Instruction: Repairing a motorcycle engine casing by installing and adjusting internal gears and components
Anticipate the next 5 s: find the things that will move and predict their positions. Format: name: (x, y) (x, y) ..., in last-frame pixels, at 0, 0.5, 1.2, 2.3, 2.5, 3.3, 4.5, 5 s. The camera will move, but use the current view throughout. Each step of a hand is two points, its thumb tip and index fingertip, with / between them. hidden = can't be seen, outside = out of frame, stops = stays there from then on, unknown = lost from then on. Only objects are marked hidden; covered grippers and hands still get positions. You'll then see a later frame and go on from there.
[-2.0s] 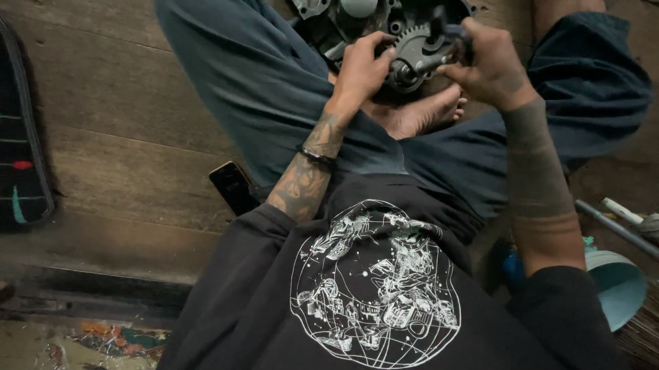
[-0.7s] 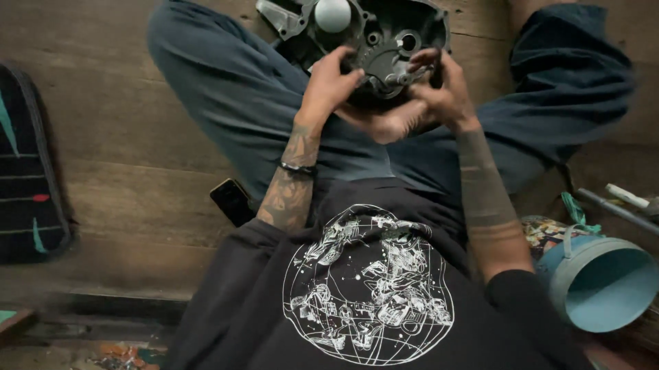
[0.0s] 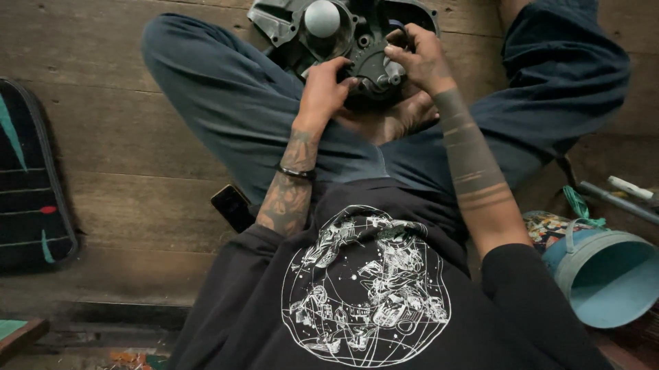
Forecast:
kickstart gear shaft with blue lever: (385, 67) (383, 68) (389, 68) (486, 50) (489, 54) (387, 53) (389, 63) (391, 68)
left hand: (356, 82)/(352, 62) (356, 86)/(350, 72) (357, 73)/(351, 60) (368, 101)/(373, 81) (370, 109)/(373, 88) (388, 72)/(374, 35) (381, 77)/(368, 37) (345, 65)/(344, 47)
right hand: (386, 50)/(388, 39) (384, 48)/(384, 40) (405, 46)/(405, 34) (523, 46)/(511, 46) (525, 49)/(516, 49) (416, 58)/(401, 67) (386, 82)/(403, 56) (390, 84)/(402, 59)

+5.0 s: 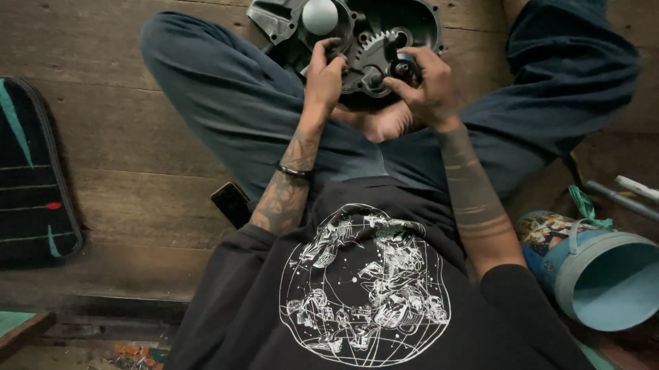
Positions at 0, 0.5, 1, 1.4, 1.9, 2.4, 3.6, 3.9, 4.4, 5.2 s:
grey metal engine casing: (346, 39) (346, 39) (348, 36) (346, 36) (346, 34) (346, 32) (342, 16) (344, 17) (340, 13) (361, 11)
kickstart gear shaft with blue lever: (387, 64) (375, 61) (376, 66) (380, 62) (378, 61) (377, 62) (362, 48) (361, 50) (356, 44) (412, 28)
left hand: (342, 61)/(341, 42) (334, 66)/(332, 67) (350, 83)/(357, 86) (355, 71)/(361, 78) (355, 73)/(358, 74) (352, 69)/(357, 70) (329, 43)/(346, 49) (329, 47)/(348, 49) (320, 46)/(327, 42) (368, 81)/(359, 64)
right hand: (386, 80)/(399, 55) (377, 82)/(384, 55) (372, 80)/(380, 54) (365, 79)/(391, 63) (372, 76)/(382, 55) (367, 76)/(382, 56) (384, 80)/(377, 25) (372, 67)/(375, 32) (395, 72)/(371, 27) (398, 54)/(415, 5)

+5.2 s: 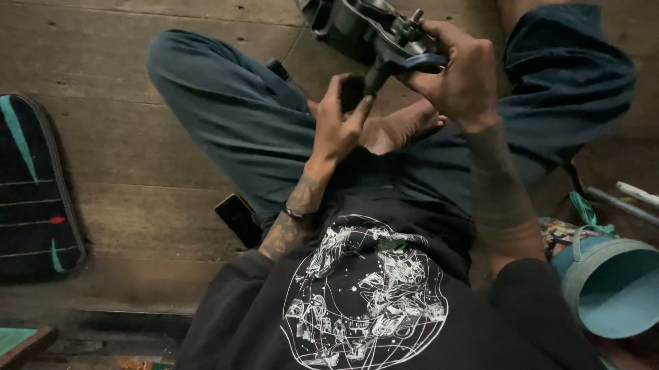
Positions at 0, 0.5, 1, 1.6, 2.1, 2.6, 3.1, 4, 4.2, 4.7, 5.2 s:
grey metal engine casing: (362, 29) (357, 37) (382, 32) (349, 44) (351, 49) (351, 59) (363, 54) (359, 52) (367, 48) (354, 61) (357, 63)
kickstart gear shaft with blue lever: (412, 43) (410, 54) (430, 27) (382, 81) (393, 72) (390, 78) (367, 77) (370, 69) (382, 70) (433, 35) (417, 43)
left hand: (370, 94)/(360, 77) (377, 106)/(370, 92) (378, 92)/(380, 87) (340, 94)/(343, 101) (351, 99)/(356, 99) (352, 104)/(366, 96) (341, 90)/(344, 95) (345, 114)/(346, 122) (356, 117)/(359, 123) (341, 121)/(344, 126) (342, 123)/(339, 136)
right hand: (399, 68)/(414, 22) (401, 82)/(414, 33) (413, 56)/(430, 17) (373, 110)/(382, 62) (383, 79)/(385, 72) (382, 86)/(384, 80) (359, 112)/(367, 62) (366, 88)/(367, 69) (373, 83)/(376, 67) (427, 60)/(431, 34) (449, 47)/(415, 33)

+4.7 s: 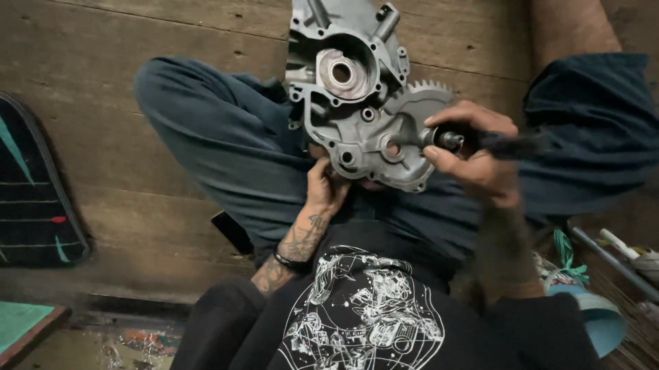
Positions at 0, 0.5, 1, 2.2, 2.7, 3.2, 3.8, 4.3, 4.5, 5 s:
kickstart gear shaft with blue lever: (432, 127) (413, 142) (377, 129) (355, 138) (350, 132) (367, 133) (366, 143) (363, 146) stops
left hand: (335, 155)/(339, 159) (336, 156)/(332, 171) (340, 158)/(334, 172) (339, 157)/(336, 169) (341, 157)/(341, 166) (340, 162)/(336, 173) (341, 165)/(338, 173) (337, 153)/(341, 154) (337, 158)/(341, 158) (339, 160)/(348, 160)
right hand: (422, 153)/(431, 125) (445, 152)/(411, 136) (395, 151)/(381, 129) (345, 151)/(362, 145) (344, 151)/(351, 142) (362, 152)/(365, 145) (389, 156)/(363, 135) (367, 166)/(357, 134) (364, 166)/(353, 134) (370, 160)/(348, 135)

